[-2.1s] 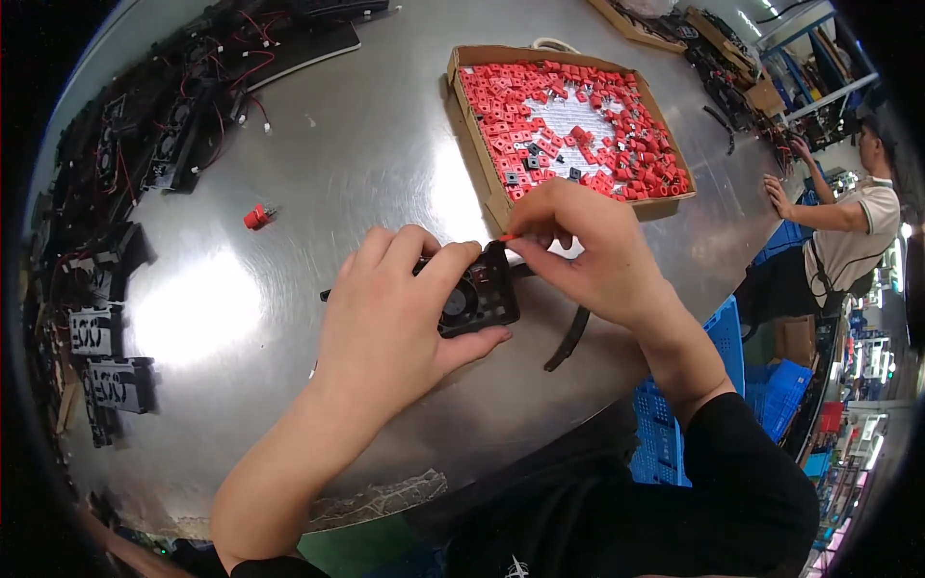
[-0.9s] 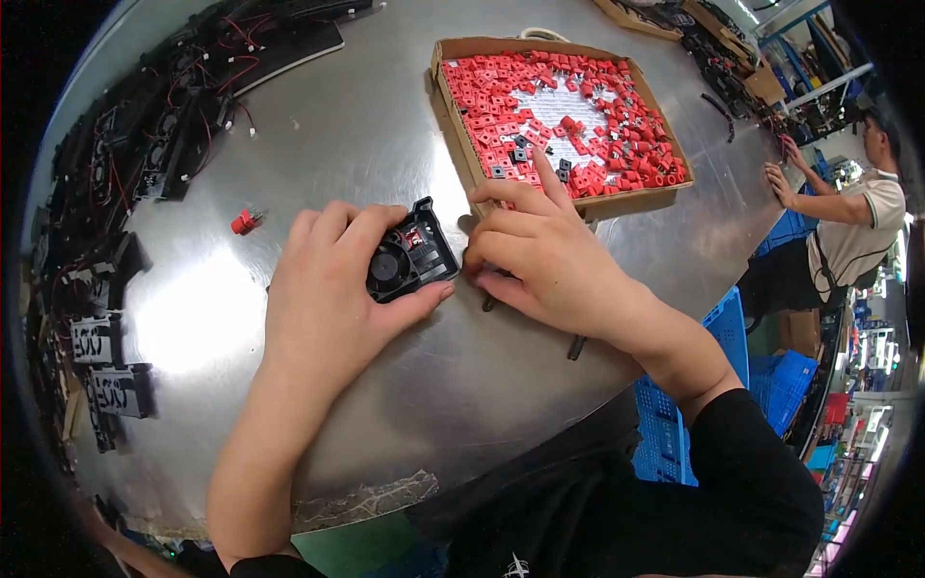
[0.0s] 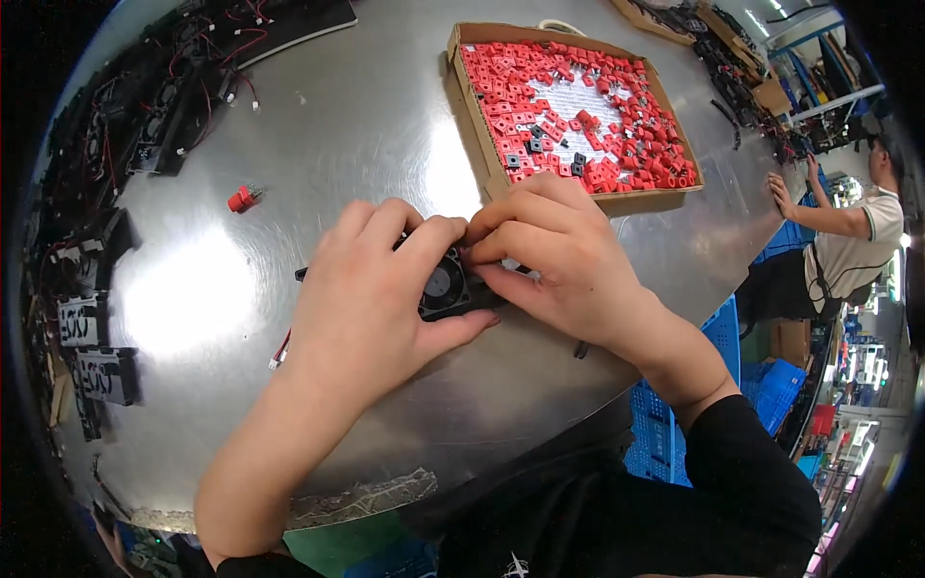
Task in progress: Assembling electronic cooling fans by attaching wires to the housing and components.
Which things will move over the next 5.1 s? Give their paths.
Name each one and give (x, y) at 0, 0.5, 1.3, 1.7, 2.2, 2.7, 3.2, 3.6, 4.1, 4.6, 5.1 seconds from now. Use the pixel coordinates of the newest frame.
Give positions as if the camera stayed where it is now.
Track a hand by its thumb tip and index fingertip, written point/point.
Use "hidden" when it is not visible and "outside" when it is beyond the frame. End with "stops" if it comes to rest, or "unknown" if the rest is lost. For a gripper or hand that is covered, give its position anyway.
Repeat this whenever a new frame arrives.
black fan housing with wires: (435, 285) (438, 281) (432, 270) (494, 328) (494, 333) (499, 336) (496, 338) (499, 336) stops
black-handled cutting pliers: (582, 347) (582, 347) (567, 269) (713, 311) (615, 360) (633, 333) (617, 358) (639, 376) (632, 341) (588, 314) (543, 360)
small red square cap: hidden hidden (464, 248) (522, 313) hidden hidden hidden hidden hidden (528, 314) (547, 305)
left hand: (468, 313)/(454, 236) (465, 317)/(451, 233) (472, 304)/(448, 230) (519, 365)/(502, 290) (514, 366)/(490, 301) (514, 367)/(491, 302) (517, 372)/(502, 311) (519, 367)/(502, 314) (511, 364)/(488, 298) (513, 362)/(486, 300) (505, 360)/(485, 293)
right hand: (493, 272)/(484, 258) (493, 271)/(488, 257) (577, 369)/(547, 269) (818, 342)/(694, 279) (756, 406)/(552, 331) (777, 373)/(596, 333) (764, 422)/(543, 351) (640, 411)/(570, 382) (750, 421)/(538, 311) (546, 331)/(547, 285) (544, 319)/(536, 294)

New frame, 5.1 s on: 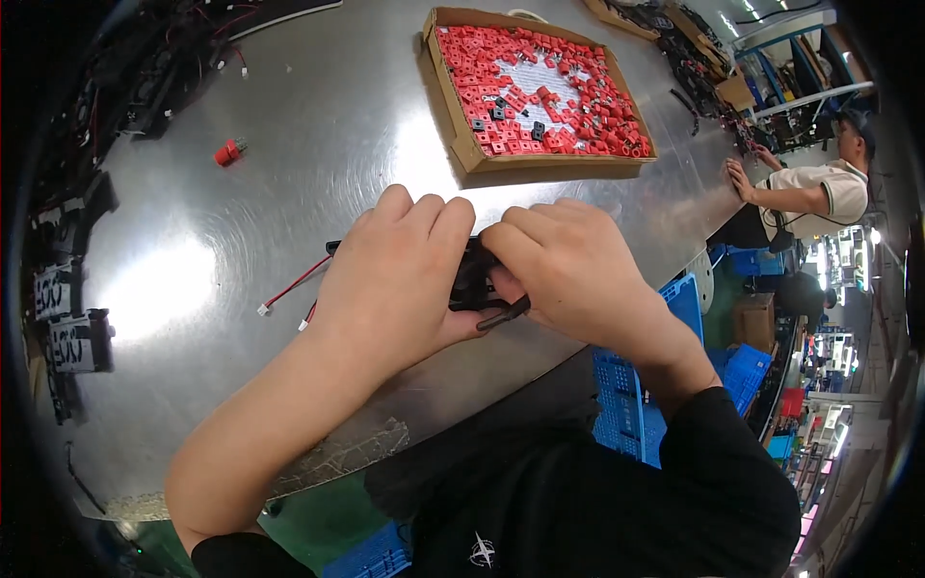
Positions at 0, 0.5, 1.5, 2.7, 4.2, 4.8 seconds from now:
black-handled cutting pliers: (509, 308) (575, 263) (623, 223) (623, 223) (595, 247) (657, 250)
small red square cap: (510, 254) (526, 248) (519, 243) (481, 262) hidden (474, 252)
left hand: (472, 309)/(452, 239) (478, 313)/(449, 241) (468, 324)/(445, 245) (464, 321)/(448, 251) (476, 317)/(476, 253) (467, 310)/(469, 255)
right hand: (508, 269)/(500, 241) (541, 266)/(534, 242) (532, 260)/(536, 246) (505, 289)/(502, 270) (571, 285)/(598, 216) (683, 247)/(656, 192)

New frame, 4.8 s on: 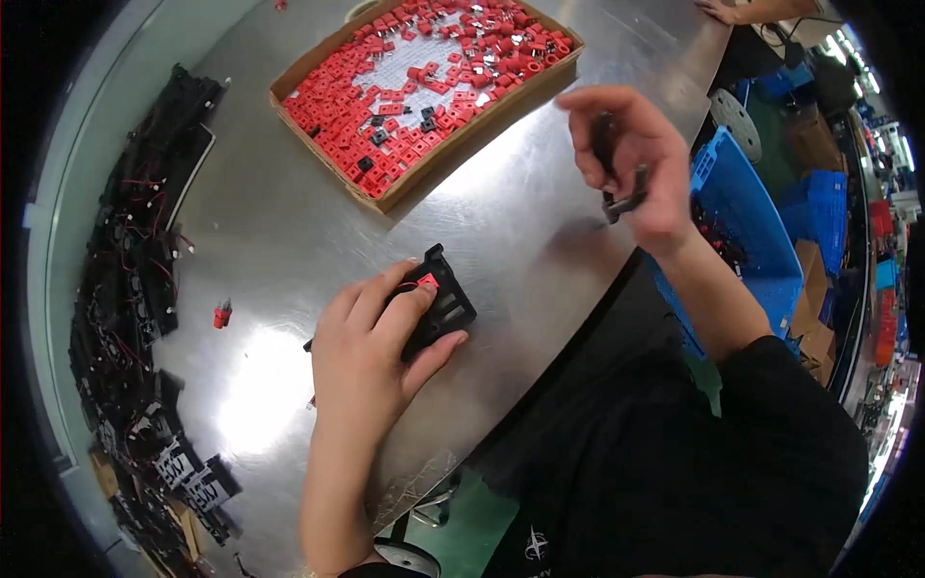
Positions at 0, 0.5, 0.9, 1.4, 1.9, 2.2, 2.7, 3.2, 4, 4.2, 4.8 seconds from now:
black-handled cutting pliers: (616, 173) (649, 172) (524, 239) (533, 147) (535, 164) stops
small red square cap: (428, 283) (435, 281) (437, 280) (436, 279) (432, 268) (430, 262) hidden hidden hidden hidden hidden
small red square cap: hidden hidden hidden hidden hidden hidden hidden (491, 222) (451, 266) (440, 279) (437, 279)
left hand: (451, 335)/(421, 291) (458, 334)/(416, 273) (453, 332)/(411, 274) (456, 333)/(409, 272) (457, 336)/(405, 276) (460, 332)/(407, 271) (464, 328)/(411, 269) (460, 329)/(409, 263) (457, 330)/(415, 254) stops
right hand: (630, 167)/(572, 109) (775, 162)/(634, 141) (482, 291)/(417, 298) (497, 227)/(452, 153) (455, 297)/(439, 265) (439, 241)/(428, 215) (432, 132)/(430, 122) (508, 220)/(508, 204) (462, 289)/(439, 286) (473, 286)/(456, 283) (472, 291)/(447, 291)

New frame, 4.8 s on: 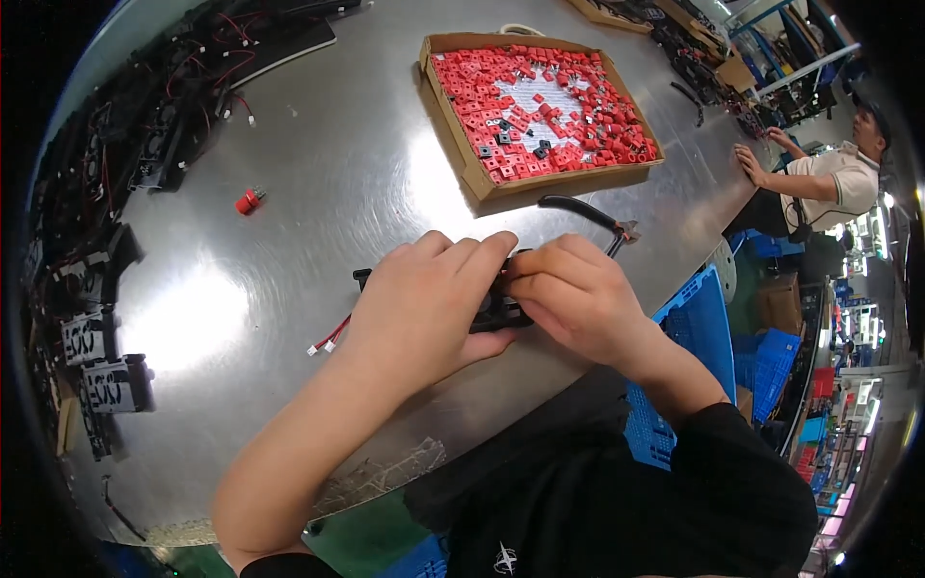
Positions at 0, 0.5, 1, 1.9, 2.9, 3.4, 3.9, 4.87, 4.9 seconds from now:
black fan housing with wires: (484, 303) (479, 296) (483, 301) (491, 304) (437, 298) (462, 291) (458, 285) (388, 235) (389, 236)
small red square cap: (510, 275) (506, 275) (506, 280) hidden hidden hidden hidden (486, 306) (482, 306)
left hand: (497, 334)/(509, 241) (496, 329)/(505, 240) (492, 334)/(503, 246) (496, 334)/(509, 247) (471, 327)/(459, 253) (495, 319)/(467, 260) (483, 306)/(473, 242) (378, 205)/(384, 155) (372, 205)/(383, 156)
right hand: (529, 300)/(518, 289) (540, 290)/(530, 270) (529, 306)/(527, 295) (530, 298)/(526, 287) (477, 287)/(473, 263) (470, 274)/(468, 254) (485, 288)/(481, 264) (476, 282)/(476, 258) (467, 291)/(467, 267)

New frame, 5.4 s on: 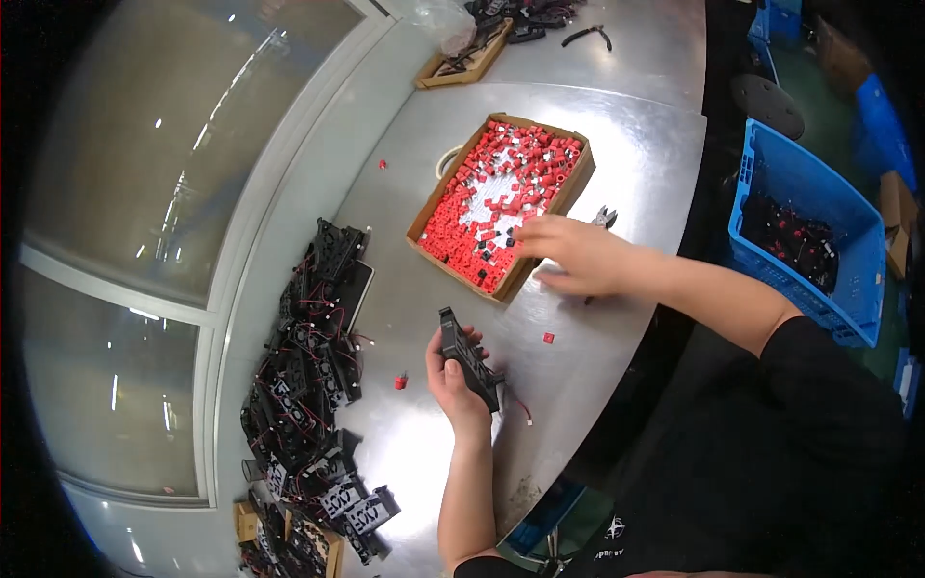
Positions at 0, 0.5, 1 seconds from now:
black fan housing with wires: (470, 361) (481, 350) (521, 340)
left hand: (444, 358)/(444, 324) (488, 354)/(464, 323) (536, 354)/(500, 320)
right hand: (540, 278)/(510, 247) (511, 275)/(503, 262) (483, 186)/(459, 177)

